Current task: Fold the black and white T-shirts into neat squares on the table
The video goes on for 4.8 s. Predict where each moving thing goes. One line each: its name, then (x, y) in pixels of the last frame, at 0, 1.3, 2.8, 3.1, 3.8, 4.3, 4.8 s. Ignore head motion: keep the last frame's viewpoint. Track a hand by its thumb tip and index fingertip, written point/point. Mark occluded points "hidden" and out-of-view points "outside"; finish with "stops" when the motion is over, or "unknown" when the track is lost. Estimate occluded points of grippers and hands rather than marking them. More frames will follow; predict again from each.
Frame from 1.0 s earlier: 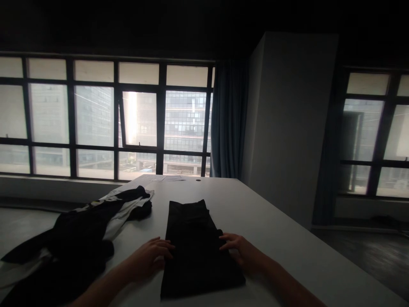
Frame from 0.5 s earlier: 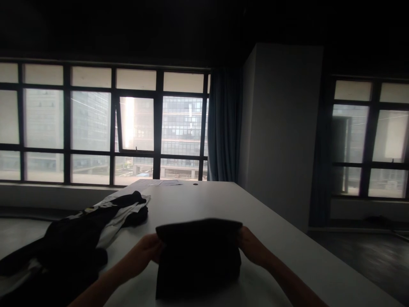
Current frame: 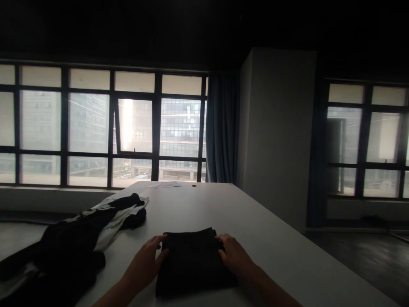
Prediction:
plain black T-shirt: (194, 260) (249, 241) (293, 254) stops
black T-shirt with white and yellow print: (72, 236) (72, 236) (140, 225) (193, 259) (186, 252) (191, 247) (202, 283)
left hand: (166, 248)/(170, 236) (170, 270)/(170, 252) (158, 242)/(161, 240) outside/(188, 279) (154, 268)/(168, 261) (169, 250)/(169, 239) outside
right hand: (220, 250)/(214, 237) (239, 238)/(245, 234) (237, 239)/(237, 232) (220, 257)/(210, 245) (222, 255)/(214, 246) (205, 271)/(206, 269) (219, 240)/(208, 232)

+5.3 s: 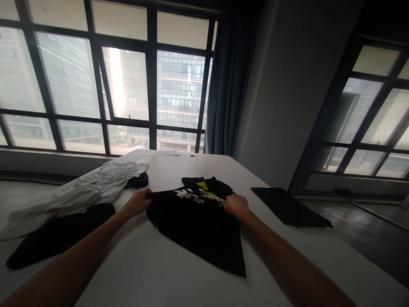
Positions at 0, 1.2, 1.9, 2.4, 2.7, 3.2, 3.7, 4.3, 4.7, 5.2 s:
black T-shirt with white and yellow print: (198, 217) (199, 208) (189, 210) (190, 210) (190, 209) (193, 222) (196, 220) (192, 220) (187, 213) (185, 202)
left hand: (149, 200)/(153, 198) (131, 162)/(131, 163) (151, 206)/(153, 196) (118, 233)/(139, 214) (143, 213)/(140, 213) (109, 210)/(106, 210) (146, 168)/(143, 170) (149, 202)/(148, 194) (160, 196)/(161, 182) (167, 181)/(168, 170)
right hand: (220, 203)/(225, 205) (244, 156)/(243, 159) (237, 204)/(235, 197) (255, 218)/(243, 207) (239, 213)/(230, 208) (260, 208)/(262, 211) (233, 174)/(236, 174) (229, 202)/(228, 192) (212, 191)/(212, 180) (210, 180)/(212, 173)

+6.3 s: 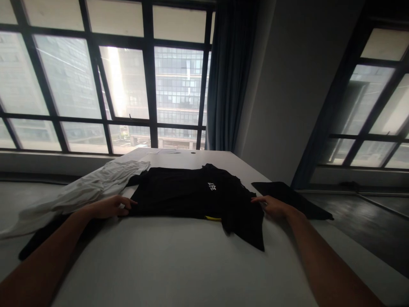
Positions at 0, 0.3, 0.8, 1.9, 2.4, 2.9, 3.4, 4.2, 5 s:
black T-shirt with white and yellow print: (195, 195) (195, 197) (196, 203) (194, 204) (192, 206) (195, 205) (194, 204) (186, 224) (193, 208)
left hand: (131, 213)/(131, 212) (124, 220)/(133, 208) (126, 208)/(126, 208) unknown
right hand: (263, 211)/(250, 202) (261, 219)/(246, 205) (255, 207)/(255, 212) (259, 213)/(250, 204) (244, 200)/(246, 205) (243, 195)/(243, 193) (253, 204)/(252, 198) (222, 188)/(218, 181) (247, 189)/(245, 188)

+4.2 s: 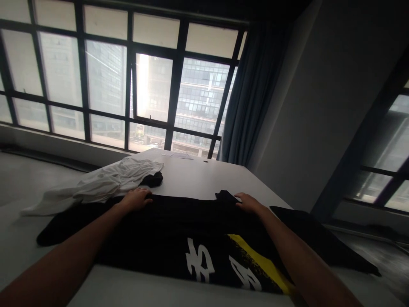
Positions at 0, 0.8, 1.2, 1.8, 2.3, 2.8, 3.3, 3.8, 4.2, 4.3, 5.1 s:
black T-shirt with white and yellow print: (195, 239) (206, 223) (204, 223) (206, 219) (206, 213) stops
left hand: (151, 200)/(152, 195) (153, 196)/(157, 195) (154, 206)/(149, 203) (161, 220)/(161, 203) (158, 202)/(156, 198) (152, 206)/(151, 200) (155, 202)/(154, 199) (157, 201)/(160, 193) (155, 194)/(159, 191) (155, 191)/(158, 186) (154, 206)/(155, 200)
right hand: (238, 206)/(233, 197) (269, 214)/(265, 212) (257, 224)/(253, 220) (245, 229)/(242, 219) (246, 226)/(248, 214) (253, 234)/(254, 216) (255, 237)/(254, 217) (254, 235)/(253, 217) (254, 236)/(253, 217) (254, 235)/(253, 217) (252, 219)/(253, 214)

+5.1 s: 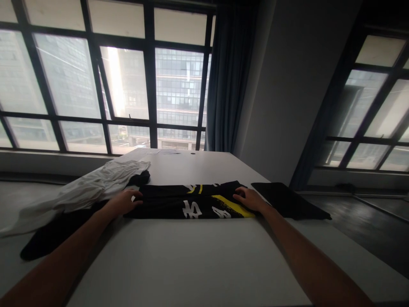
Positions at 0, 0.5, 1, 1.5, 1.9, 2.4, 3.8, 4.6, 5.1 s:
black T-shirt with white and yellow print: (192, 201) (193, 202) (192, 201) (182, 215) (187, 212) (187, 204) (200, 209) (203, 215) (202, 210)
left hand: (143, 202)/(143, 197) (151, 201)/(152, 195) (147, 198)/(149, 194) (137, 210)/(129, 212) (147, 210)/(151, 203) (147, 214)/(158, 210) (173, 219)/(178, 221) (176, 232)/(184, 231) (183, 207)/(186, 209)
right hand: (233, 196)/(235, 192) (229, 202)/(228, 190) (222, 202)/(225, 202) (232, 198)/(239, 196) (225, 181)/(224, 174) (202, 185)/(209, 185) (233, 228)/(221, 218) (234, 234)/(218, 220) (224, 211)/(225, 213)

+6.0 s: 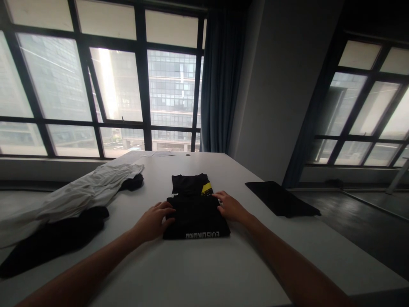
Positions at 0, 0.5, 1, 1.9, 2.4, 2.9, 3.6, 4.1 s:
black T-shirt with white and yellow print: (195, 210) (195, 210) (192, 212) (185, 212) (183, 212) (185, 212) (205, 210) hidden
left hand: (173, 219)/(177, 212) (163, 222)/(172, 217) (166, 217)/(170, 218) (163, 203)/(164, 197) (176, 218)/(174, 204) (170, 212)/(162, 201) (169, 213)/(167, 205) (170, 216)/(167, 206)
right hand: (219, 208)/(211, 195) (224, 219)/(209, 211) (216, 217)/(213, 220) (202, 199)/(202, 194) unknown

